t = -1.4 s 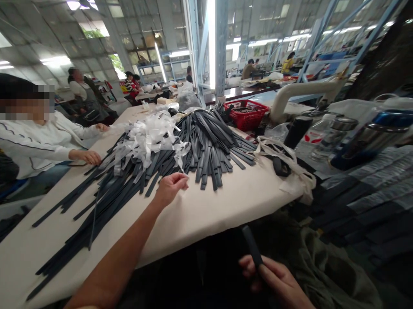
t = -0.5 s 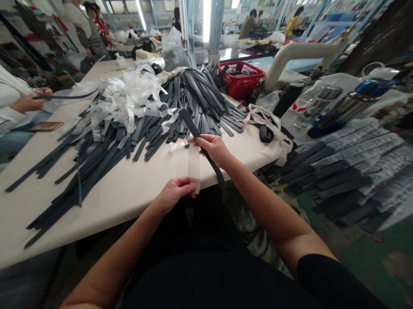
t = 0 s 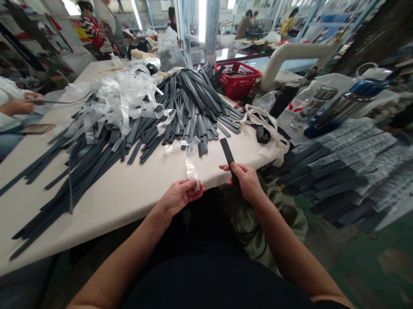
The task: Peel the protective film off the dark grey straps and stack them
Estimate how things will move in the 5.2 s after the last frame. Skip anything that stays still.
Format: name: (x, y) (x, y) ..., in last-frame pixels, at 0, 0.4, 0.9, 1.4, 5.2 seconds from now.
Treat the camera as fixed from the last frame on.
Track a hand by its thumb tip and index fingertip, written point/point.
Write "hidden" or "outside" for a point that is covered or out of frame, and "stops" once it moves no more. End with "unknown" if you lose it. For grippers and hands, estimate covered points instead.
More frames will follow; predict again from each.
dark grey strap: (233, 172) (229, 209) (223, 206) (224, 216) (231, 244)
clear plastic film sleeve: (191, 156) (196, 162) (198, 164) (191, 184) (237, 245)
left hand: (197, 180)/(198, 184) (208, 177)/(207, 181) (216, 194)/(215, 195) (228, 221)/(230, 221) (217, 175)/(223, 177)
right hand: (230, 163)/(223, 171) (234, 216)/(231, 225) (225, 211)/(220, 213) (236, 223)/(232, 207) (308, 221)/(286, 211)

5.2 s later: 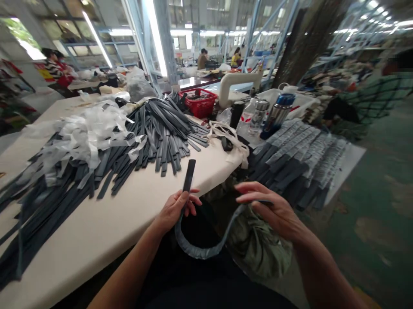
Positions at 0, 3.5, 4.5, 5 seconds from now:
dark grey strap: (205, 253) (313, 145) hidden hidden
clear plastic film sleeve: (210, 252) (319, 136) hidden hidden
dark grey strap: hidden hidden (188, 145) (197, 192)
left hand: (188, 188)/(198, 189) (206, 236)/(209, 225) (188, 206)/(193, 200) (192, 178)/(195, 177)
right hand: (263, 212)/(249, 208) (286, 179)/(274, 169) (191, 156)/(194, 159) unknown

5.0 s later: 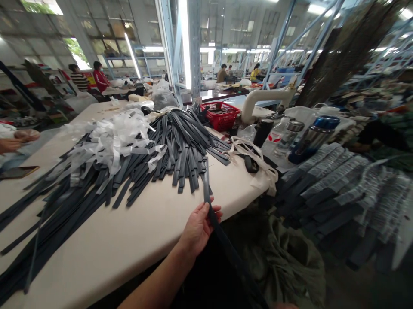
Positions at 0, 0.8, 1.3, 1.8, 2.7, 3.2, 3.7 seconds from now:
dark grey strap: (214, 220) (259, 249) (249, 251) (186, 218) (197, 203) (210, 249) (202, 242)
clear plastic film sleeve: (156, 158) (155, 157) (155, 160) (157, 190) (169, 200) (170, 193) (171, 207)
left hand: (209, 202)/(211, 200) (160, 164)/(151, 161) (146, 174)/(147, 177) (158, 220)/(157, 219) (184, 229)/(185, 234) (177, 203)/(177, 210) (196, 229)/(194, 231)

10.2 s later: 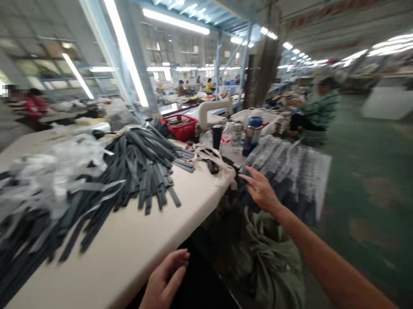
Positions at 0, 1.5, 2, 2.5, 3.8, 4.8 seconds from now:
dark grey strap: hidden (164, 207) (190, 231) (222, 261) (181, 230) (179, 273)
clear plastic film sleeve: (106, 189) (106, 189) (104, 187) (105, 194) (137, 228) (138, 226)
left hand: (181, 269)/(186, 256) (163, 247)/(166, 247) (119, 204)/(119, 196) (117, 198)/(122, 199) (142, 261)/(144, 264) (150, 244)/(152, 249)
right hand: (244, 184)/(236, 177) (212, 251)/(201, 236) unknown

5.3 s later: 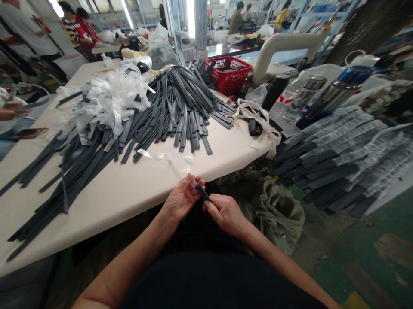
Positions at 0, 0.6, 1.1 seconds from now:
dark grey strap: (206, 197) (207, 197) (230, 217)
clear plastic film sleeve: (176, 160) (180, 163) (186, 182)
left hand: (192, 174)/(192, 179) (199, 181)/(202, 185) (213, 201)/(216, 201)
right hand: (205, 202)/(206, 214) (204, 200)/(207, 211) (240, 224)/(242, 235)

